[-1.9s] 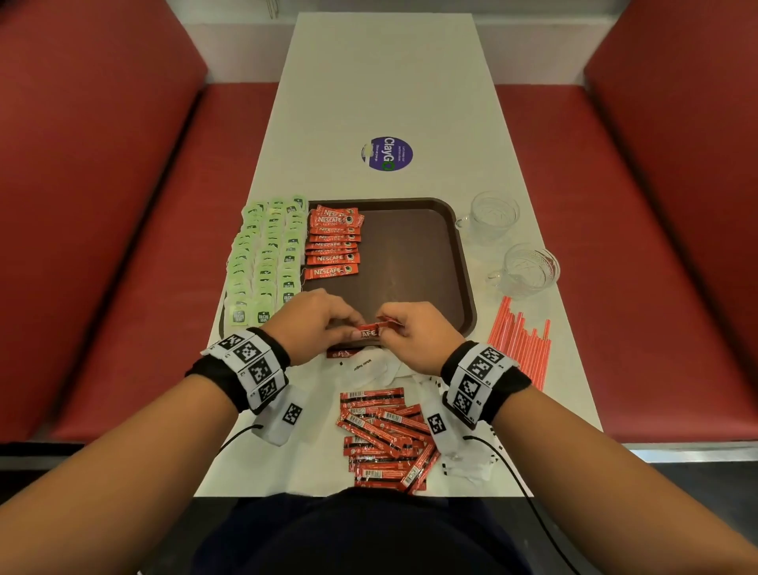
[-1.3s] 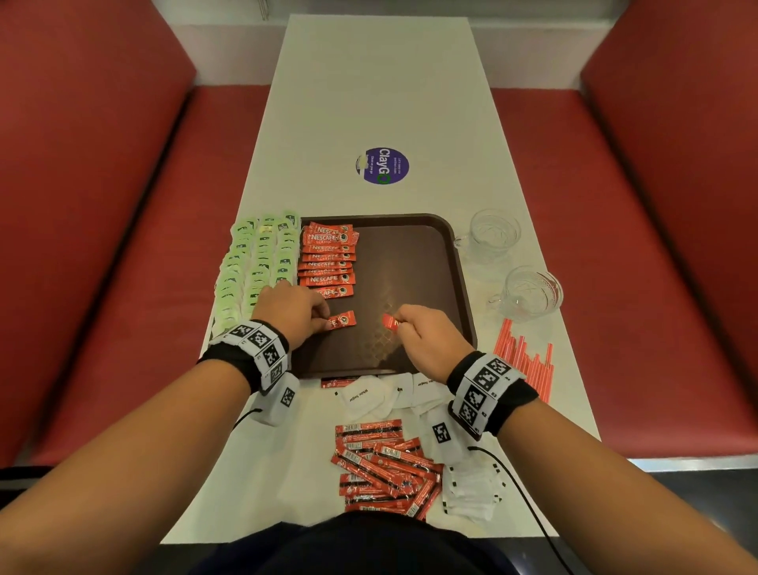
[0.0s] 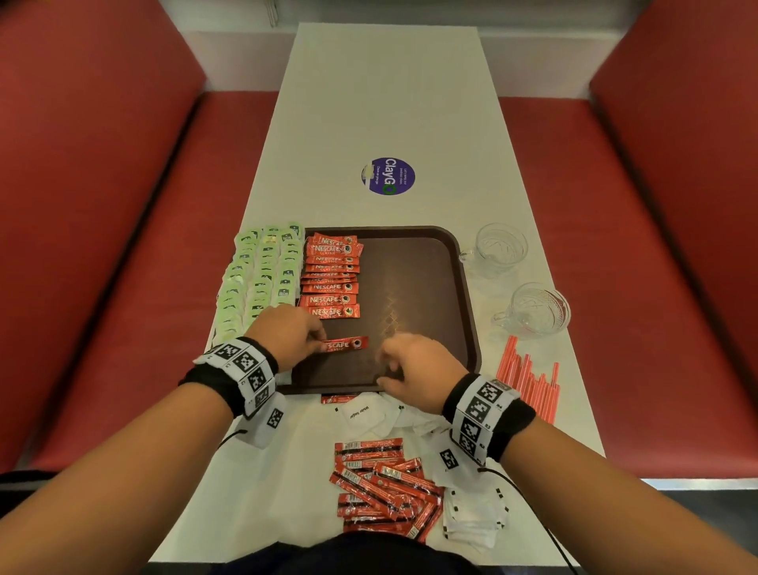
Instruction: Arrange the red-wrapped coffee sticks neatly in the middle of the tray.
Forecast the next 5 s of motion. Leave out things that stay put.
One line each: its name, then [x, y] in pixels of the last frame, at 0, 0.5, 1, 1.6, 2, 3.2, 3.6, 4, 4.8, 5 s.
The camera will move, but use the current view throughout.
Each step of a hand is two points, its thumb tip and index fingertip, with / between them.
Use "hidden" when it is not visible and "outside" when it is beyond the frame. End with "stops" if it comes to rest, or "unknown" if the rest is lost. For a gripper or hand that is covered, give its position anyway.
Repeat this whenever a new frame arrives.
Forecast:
red coffee stick: [341, 345] [341, 327] [333, 316] stops
red coffee stick: hidden hidden hidden [358, 508] [347, 490] [335, 378] [338, 340] [340, 326] [331, 327] [331, 327]
red coffee stick: [368, 446] [359, 447] [353, 449] [384, 466] [373, 455] [362, 360] [371, 350] [370, 345] [355, 355] [336, 347]
left hand: [326, 344]/[323, 340] [329, 330]/[330, 323] [342, 338]/[338, 338] [355, 503]/[364, 474] [342, 481]/[348, 454] [335, 365]/[336, 361] [332, 330]/[330, 327] [330, 329]/[331, 325] [347, 345]/[349, 349] [324, 334]/[320, 339]
right hand: [378, 376]/[376, 361] [368, 450]/[380, 437] [374, 440]/[376, 437] [403, 483]/[394, 460] [395, 556]/[385, 477] [357, 365]/[357, 371] [380, 356]/[380, 352] [381, 351]/[376, 350] [372, 363]/[370, 344] [376, 370]/[379, 356]

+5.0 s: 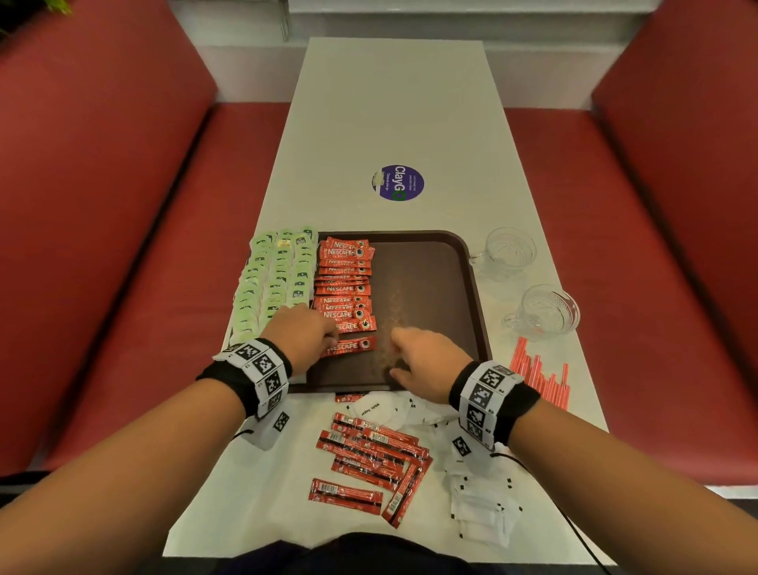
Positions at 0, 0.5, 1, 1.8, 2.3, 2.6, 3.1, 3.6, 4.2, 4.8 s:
red coffee stick: [351, 346] [355, 336] [347, 328] [347, 328] [347, 328] [347, 328] [347, 328] hidden hidden hidden
red coffee stick: hidden hidden [363, 437] [371, 428] [354, 338] [352, 331] [352, 331] [352, 331] [352, 331] hidden
red coffee stick: hidden hidden hidden [377, 401] [366, 373] [350, 347] [350, 341] stops
red coffee stick: hidden hidden hidden hidden [383, 365] [389, 340] [395, 349] [389, 352] [354, 362] [356, 345]
left hand: [338, 333]/[334, 339] [344, 334]/[344, 329] [350, 394]/[349, 387] [357, 402]/[354, 403] [355, 376]/[353, 363] [342, 347]/[341, 344] [339, 347]/[338, 332] [369, 322]/[359, 324] [335, 359]/[333, 353] [342, 348]/[340, 345]
right hand: [390, 369]/[393, 355] [386, 443]/[400, 421] [394, 429]/[397, 426] [392, 392]/[397, 394] [377, 372]/[380, 371] [379, 357]/[388, 357] [400, 353]/[396, 361] [396, 351]/[387, 346] [392, 419]/[392, 397] [405, 462]/[405, 451]

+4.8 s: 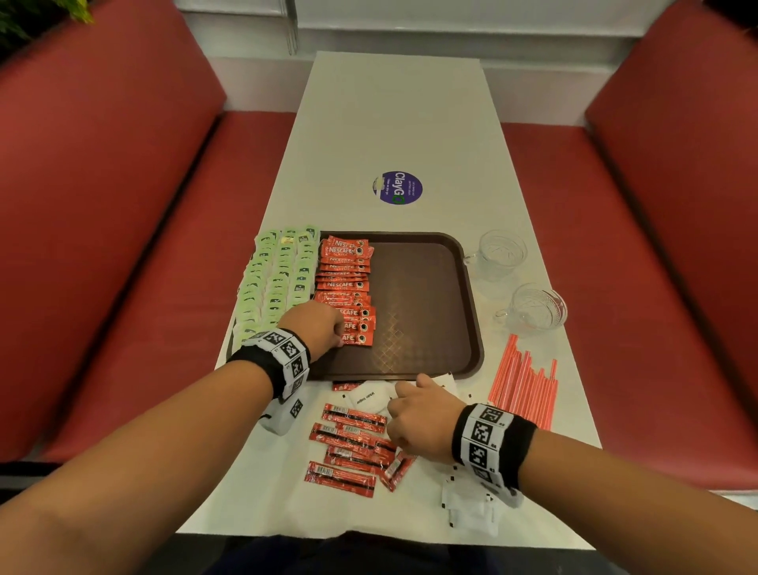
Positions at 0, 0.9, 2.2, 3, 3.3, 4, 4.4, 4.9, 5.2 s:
red coffee stick: [353, 417] [355, 406] [351, 351] [344, 333] stops
red coffee stick: [398, 467] [381, 409] [386, 335] [371, 338] [344, 353] [350, 345] [339, 348] stops
red coffee stick: [346, 385] [346, 385] [346, 385] [346, 385] [346, 385] [346, 385] [342, 387] [335, 407] [332, 399]
left hand: [340, 340]/[338, 337] [342, 407]/[342, 404] [343, 342]/[340, 336] [352, 336]/[352, 335] [327, 347]/[325, 347] [340, 339]/[339, 338] [322, 353]/[322, 356] [324, 411]/[322, 398] [325, 453]/[324, 431]
right hand: [398, 448]/[398, 438] [392, 413]/[397, 415] [387, 334]/[384, 341] [370, 350]/[372, 341] [368, 400]/[372, 383] [358, 406]/[369, 409] [352, 403]/[357, 391] [353, 397]/[359, 400] [347, 390]/[342, 387]

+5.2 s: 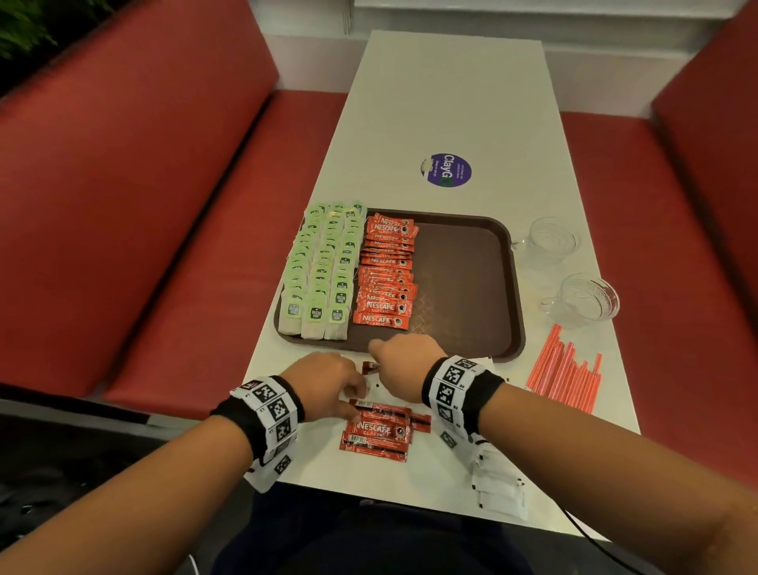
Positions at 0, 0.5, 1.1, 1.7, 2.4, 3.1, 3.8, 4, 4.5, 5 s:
red coffee stick: [371, 368] [387, 349] [407, 326] [427, 323] [390, 326] [392, 331] [385, 335] [385, 335] [385, 335] hidden
red coffee stick: [377, 409] [376, 377] [391, 336] [391, 332] [391, 318] hidden hidden hidden hidden hidden
red coffee stick: [412, 421] [412, 421] [412, 421] [412, 421] [412, 421] [395, 413] [390, 407] [398, 382] [418, 358] [433, 317]
red coffee stick: [379, 429] [379, 429] [379, 429] [379, 429] [379, 429] [379, 429] [380, 415] [377, 401] [388, 359] [385, 335]
left hand: [361, 416]/[361, 397] [351, 378]/[349, 374] [381, 337]/[380, 332] [377, 334]/[379, 328] [373, 318]/[373, 319] [386, 324]/[381, 324] [371, 426]/[367, 404] [368, 407]/[355, 399] [384, 359]/[383, 359] [376, 328]/[371, 325]
right hand: [386, 361]/[381, 357] [398, 337]/[404, 337] [405, 337]/[410, 339] [435, 325]/[435, 339] [408, 342]/[404, 309] [410, 419]/[415, 405] [411, 407]/[418, 407] [413, 394]/[422, 399] [408, 366]/[406, 366] [440, 316]/[441, 334]

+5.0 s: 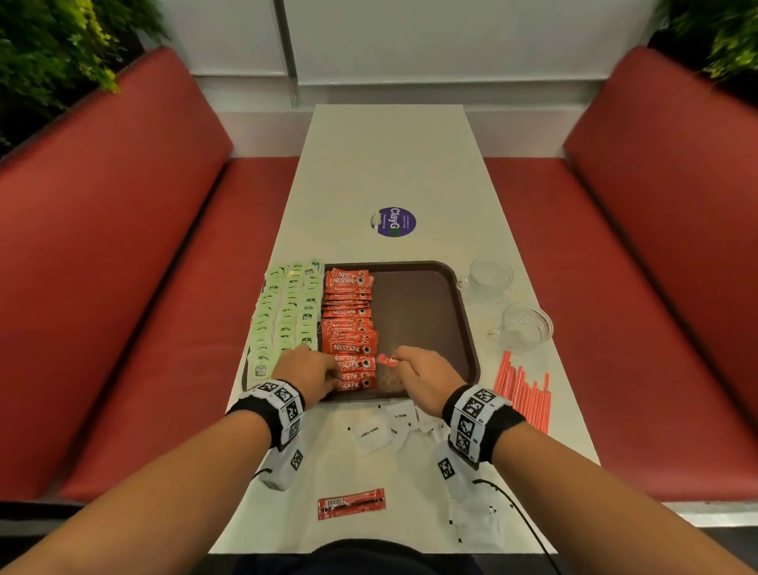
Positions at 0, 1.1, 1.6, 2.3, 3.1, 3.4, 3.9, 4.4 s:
red coffee stick: [391, 362] [350, 385] [357, 386] hidden hidden hidden hidden hidden
red coffee stick: [352, 504] [352, 504] [348, 493] [373, 400] [354, 383] [347, 382] stops
left hand: [342, 378]/[338, 375] [338, 373]/[338, 372] [344, 371]/[337, 370] [364, 395]/[355, 410] [342, 377]/[340, 365] [344, 376]/[342, 362] [343, 372]/[339, 360] [370, 435]/[364, 413]
right hand: [398, 359]/[400, 377] [365, 411]/[372, 396] [366, 491]/[372, 474] [391, 396]/[394, 397] [379, 365]/[381, 336] [376, 363]/[373, 336] [380, 374]/[377, 336] [394, 386]/[381, 360]

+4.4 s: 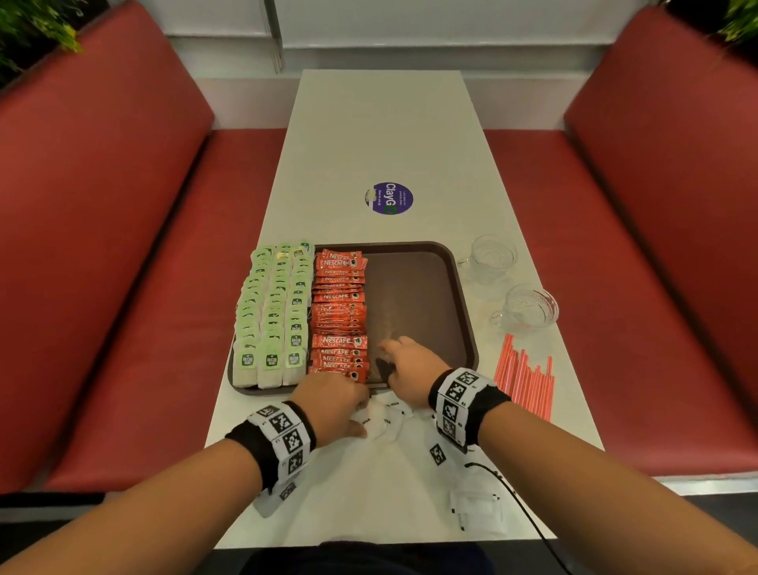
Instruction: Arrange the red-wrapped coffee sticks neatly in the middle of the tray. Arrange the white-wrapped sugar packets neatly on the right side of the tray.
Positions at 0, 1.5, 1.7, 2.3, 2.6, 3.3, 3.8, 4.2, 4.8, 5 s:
white sugar packet: [372, 421] [374, 369] [376, 326] [396, 281] [381, 257] [387, 258] stops
white sugar packet: [393, 408] [406, 347] [404, 330] [418, 283] [427, 280] [412, 273] [377, 258] [386, 264] [390, 274] [390, 274]
left hand: [370, 425]/[363, 402] [374, 367]/[368, 364] [382, 327]/[376, 326] [389, 286]/[383, 272] [373, 257]/[374, 255] [399, 230]/[391, 240] [371, 252]/[367, 253] [382, 262]/[375, 250] [398, 367]/[393, 365] [397, 386]/[391, 386]
right hand: [393, 374]/[379, 346] [399, 365]/[392, 355] [387, 338]/[385, 335] [412, 289]/[411, 289] [430, 276]/[431, 280] [417, 270]/[412, 266] [410, 305]/[413, 299] [408, 371]/[423, 360] [415, 409]/[426, 389] [420, 390]/[429, 391]

